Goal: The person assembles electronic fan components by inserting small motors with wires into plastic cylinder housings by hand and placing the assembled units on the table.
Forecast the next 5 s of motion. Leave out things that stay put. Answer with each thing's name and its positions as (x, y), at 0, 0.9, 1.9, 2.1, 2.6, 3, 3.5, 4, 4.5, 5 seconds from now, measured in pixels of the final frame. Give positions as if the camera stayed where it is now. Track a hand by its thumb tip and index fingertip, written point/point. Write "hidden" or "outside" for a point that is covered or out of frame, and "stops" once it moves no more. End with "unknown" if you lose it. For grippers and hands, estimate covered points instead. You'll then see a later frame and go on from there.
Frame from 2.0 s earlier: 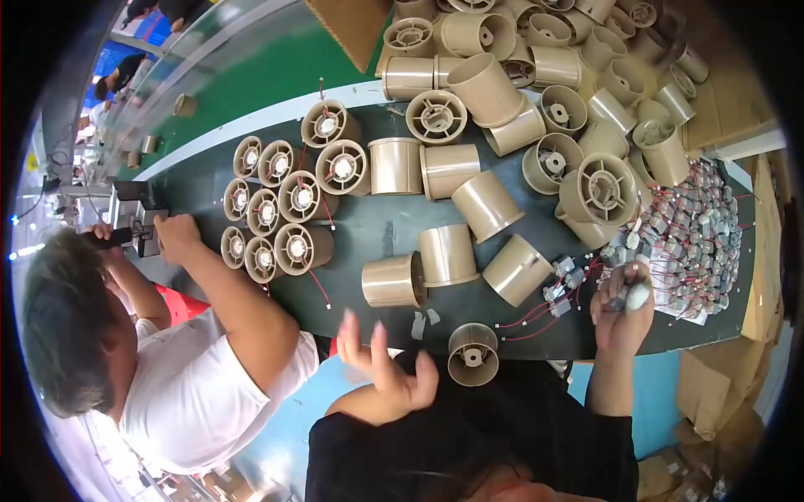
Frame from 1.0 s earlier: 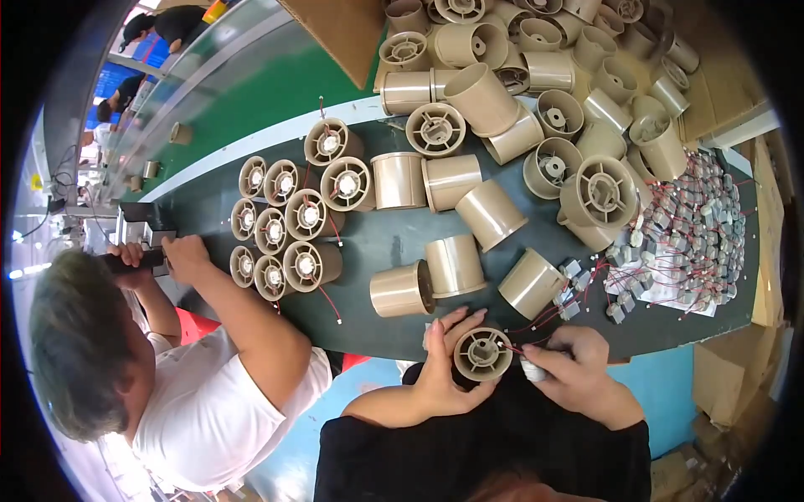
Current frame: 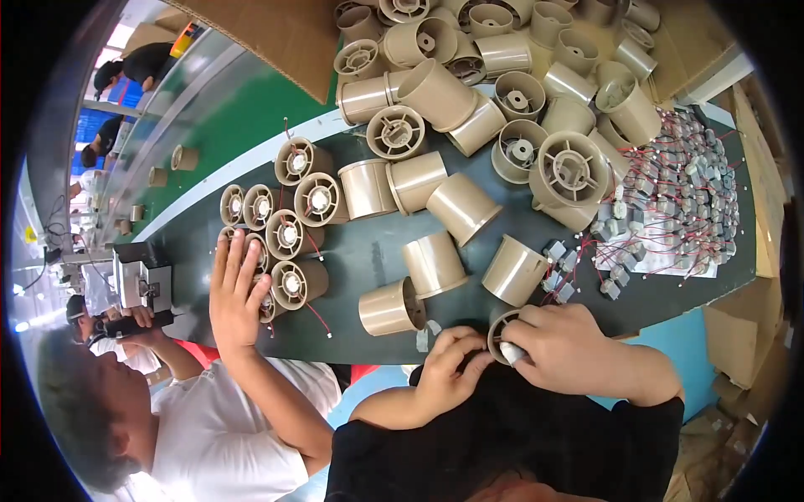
beige plastic cylinder housing: (510, 336) (505, 343) (320, 297) stops
beige plastic cylinder housing: (391, 309) (391, 309) (391, 309) (399, 309) (448, 356) (484, 359) (501, 353) (496, 350) (496, 348) (481, 352)
small motor with red wires: hidden hidden (558, 261) (637, 225) hidden hidden hidden hidden hidden hidden
left hand: (486, 354)/(484, 336) (481, 369)/(482, 357) (345, 329)/(277, 342) (425, 336)/(399, 301) (482, 366)/(378, 347) (496, 396)/(431, 341) (487, 377)/(479, 344) (476, 373)/(473, 348) (468, 371)/(468, 367) (464, 379)/(460, 369)
right hand: (517, 355)/(508, 337) (531, 360)/(505, 346) (578, 266)/(577, 259) (666, 232)/(668, 218) (507, 379)/(491, 359) (520, 375)/(516, 350) (521, 381)/(512, 365) (526, 369)/(505, 358) (522, 382)/(495, 367) (509, 383)/(486, 366)

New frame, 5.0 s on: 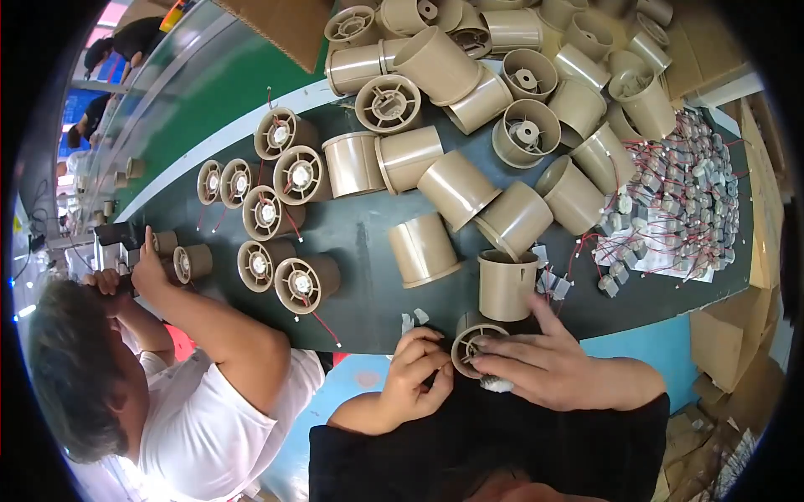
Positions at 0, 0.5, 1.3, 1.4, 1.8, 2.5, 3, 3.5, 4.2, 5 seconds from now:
beige plastic cylinder housing: (480, 349) (473, 355) (340, 302) stops
beige plastic cylinder housing: (506, 285) (506, 285) (510, 291) (506, 295) (482, 320) (493, 335) (500, 325) (494, 316) (477, 332) (427, 326)
beige plastic cylinder housing: (423, 250) (423, 250) (423, 250) (423, 250) (423, 250) (423, 250) (423, 250) (423, 250) (423, 250) (449, 279)
small motor with red wires: hidden hidden (639, 272) (654, 277) (554, 316) hidden hidden (513, 310) (477, 332) (427, 327)
left hand: (455, 370)/(451, 360) (478, 368)/(462, 324) (519, 314)/(496, 262) (509, 325)/(497, 288) (482, 361)/(455, 302) (494, 351)/(472, 294) (467, 342)/(459, 342) (471, 345)/(466, 345) (491, 347)/(468, 299) (444, 309)/(430, 266)
right hand: (504, 378)/(481, 361) (489, 372)/(465, 353) (652, 266)/(656, 255) (659, 262)/(665, 249) (553, 315)/(527, 302) (527, 349)/(502, 328) (530, 356)/(504, 333) (534, 325)/(507, 306) (515, 349)/(493, 338) (670, 294)/(656, 281)

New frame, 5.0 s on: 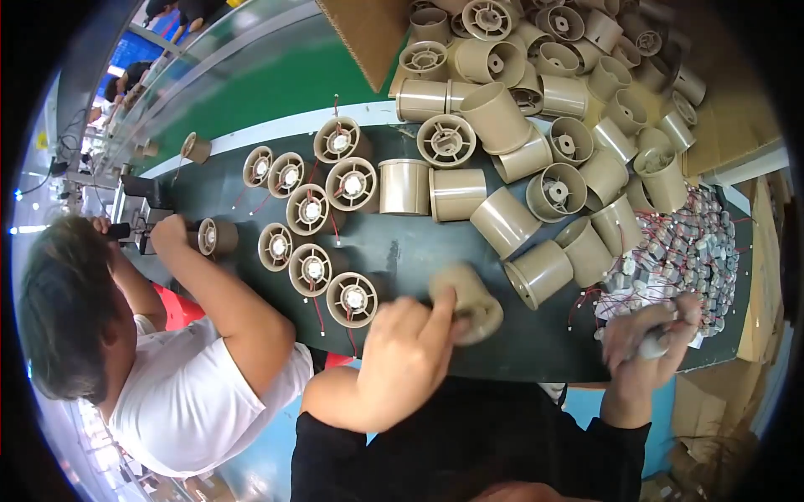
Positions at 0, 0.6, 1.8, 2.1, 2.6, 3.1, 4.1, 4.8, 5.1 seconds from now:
beige plastic cylinder housing: (435, 344) (400, 331) (400, 331) (400, 331) (400, 331) (400, 331) (359, 282) (323, 264) (323, 264)
beige plastic cylinder housing: (466, 304) (523, 347) (520, 354) (528, 347) (517, 345) (492, 366) (423, 260) (383, 241) (383, 241)
beige plastic cylinder housing: (540, 274) (540, 274) (540, 274) (540, 274) (540, 274) (540, 274) (513, 313) (477, 337) (483, 342)
small motor with red wires: (435, 344) (400, 332) (400, 332) (400, 332) (400, 332) (400, 332) (362, 284) (323, 264) (323, 264)
small motor with red wires: hidden hidden hidden hidden hidden hidden hidden (608, 326) (659, 335)
left hand: (455, 331)/(450, 290) (510, 388)/(493, 319) (483, 361)/(483, 357) (483, 366)/(484, 359) (475, 368)/(477, 355) (495, 365)/(508, 341) (399, 293)/(399, 285) (457, 352)/(435, 311) (497, 368)/(443, 314)
right hand: (656, 344)/(645, 333) (547, 375)/(528, 353) (541, 383)/(524, 360) (548, 380)/(536, 352) (540, 370)/(518, 347) (512, 398)/(495, 367) (517, 336)/(492, 319) (596, 348)/(601, 332) (663, 337)/(668, 331)

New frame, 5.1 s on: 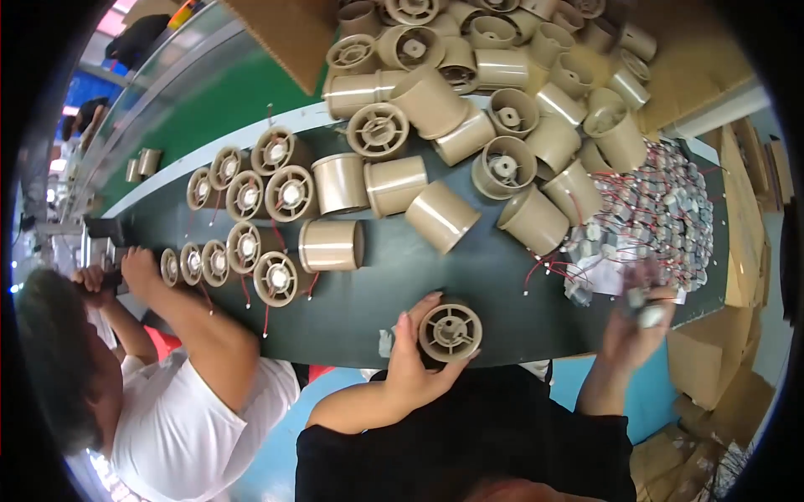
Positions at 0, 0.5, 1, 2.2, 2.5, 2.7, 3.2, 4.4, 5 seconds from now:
beige plastic cylinder housing: (450, 331) (455, 338) (462, 337) (468, 341) (474, 330) (465, 332) (467, 336) (311, 308) (311, 308)
beige plastic cylinder housing: (442, 217) (442, 217) (442, 217) (442, 217) (442, 217) (442, 217) (442, 217) (442, 217) (461, 239)
small motor with red wires: (636, 299) hidden hidden hidden hidden hidden (492, 310) (311, 308) (311, 308)
small motor with red wires: hidden hidden hidden hidden hidden hidden hidden (550, 316) (635, 270)
left hand: (471, 354)/(401, 309) (471, 358)/(441, 304) (465, 366)/(448, 302) (483, 364)/(459, 311) (469, 355)/(463, 329) (459, 355)/(456, 341) (454, 361)/(454, 349) (424, 304)/(366, 266) (436, 251)/(428, 222)
right hand: (640, 300)/(644, 293) (525, 340)/(501, 327) (508, 350)/(492, 340) (517, 350)/(510, 340) (502, 347)/(487, 333) (506, 352)/(479, 332) (518, 338)/(483, 320) (544, 340)/(554, 309) (642, 267)/(654, 252)

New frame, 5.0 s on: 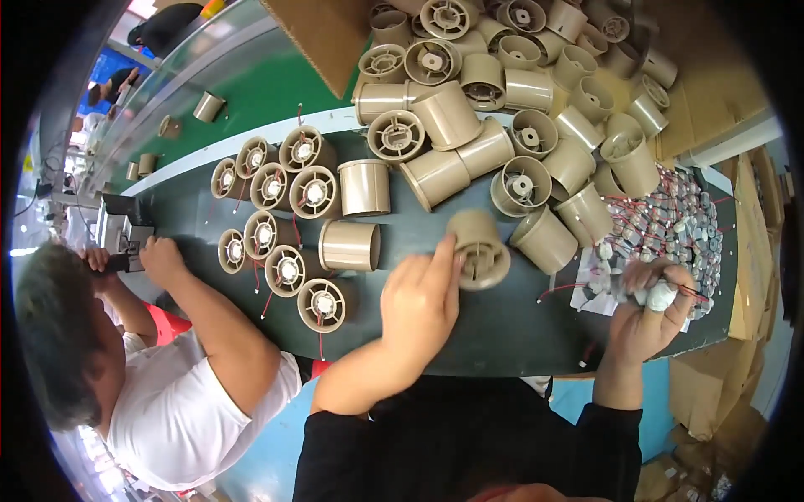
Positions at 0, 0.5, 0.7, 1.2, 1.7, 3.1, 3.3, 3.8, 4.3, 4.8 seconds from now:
beige plastic cylinder housing: (477, 251) (463, 336) (466, 331) (469, 331) (474, 329) (379, 295) stops
beige plastic cylinder housing: (436, 178) (436, 178) (436, 178) (436, 178) (436, 178) (436, 178) (436, 178) (476, 332) (477, 336) (489, 322)
small motor with red wires: (641, 295) hidden hidden hidden hidden (378, 295) stops
small motor with red wires: hidden hidden hidden hidden hidden (553, 308) (555, 301) (554, 333) hidden hidden
left hand: (452, 261)/(446, 231) (487, 367)/(438, 296) (480, 362)/(441, 301) (475, 361)/(452, 307) (460, 353)/(458, 341) (428, 334)/(394, 306) (503, 312)/(464, 261) (481, 357)/(474, 294) (496, 374)/(441, 300) (471, 348)/(467, 338)
right hand: (649, 294)/(662, 279) (535, 318)/(519, 299) (498, 352)/(476, 332) (487, 357)/(481, 339) (484, 355)/(479, 337) (536, 336)/(522, 314) (553, 318)/(543, 307) (527, 338)/(532, 316) (506, 349)/(498, 326) (514, 345)/(494, 323)

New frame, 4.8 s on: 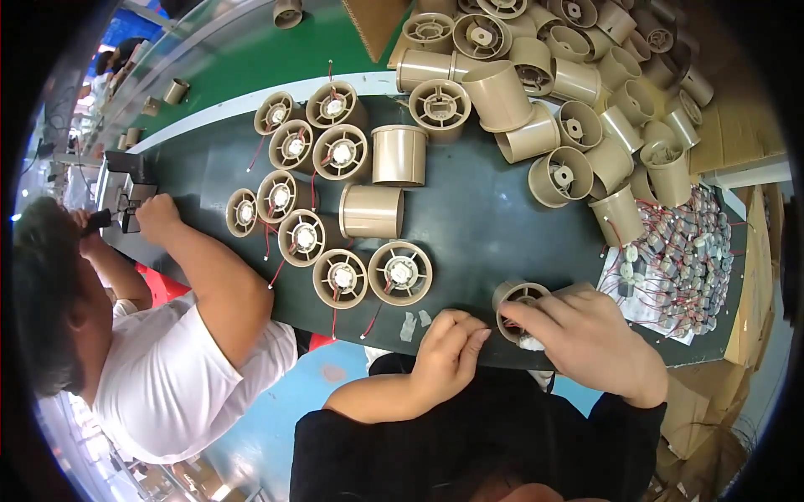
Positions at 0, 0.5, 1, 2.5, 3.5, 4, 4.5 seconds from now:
beige plastic cylinder housing: (521, 311) (515, 305) (506, 313) (428, 294) stops
small motor with red wires: hidden hidden hidden (624, 334) (579, 348) (568, 323) (580, 326)
left hand: (488, 336)/(485, 325) (483, 329)/(476, 323) (472, 340)/(469, 333) (524, 362)/(515, 298) (523, 355)/(510, 283) (511, 343)/(502, 311) (511, 342)/(507, 325)
right hand: (536, 337)/(520, 312) (552, 313)/(532, 286) (542, 319)/(520, 297) (605, 351)/(628, 335) (563, 353)/(561, 334) (543, 328)/(539, 317) (549, 336)/(536, 316)

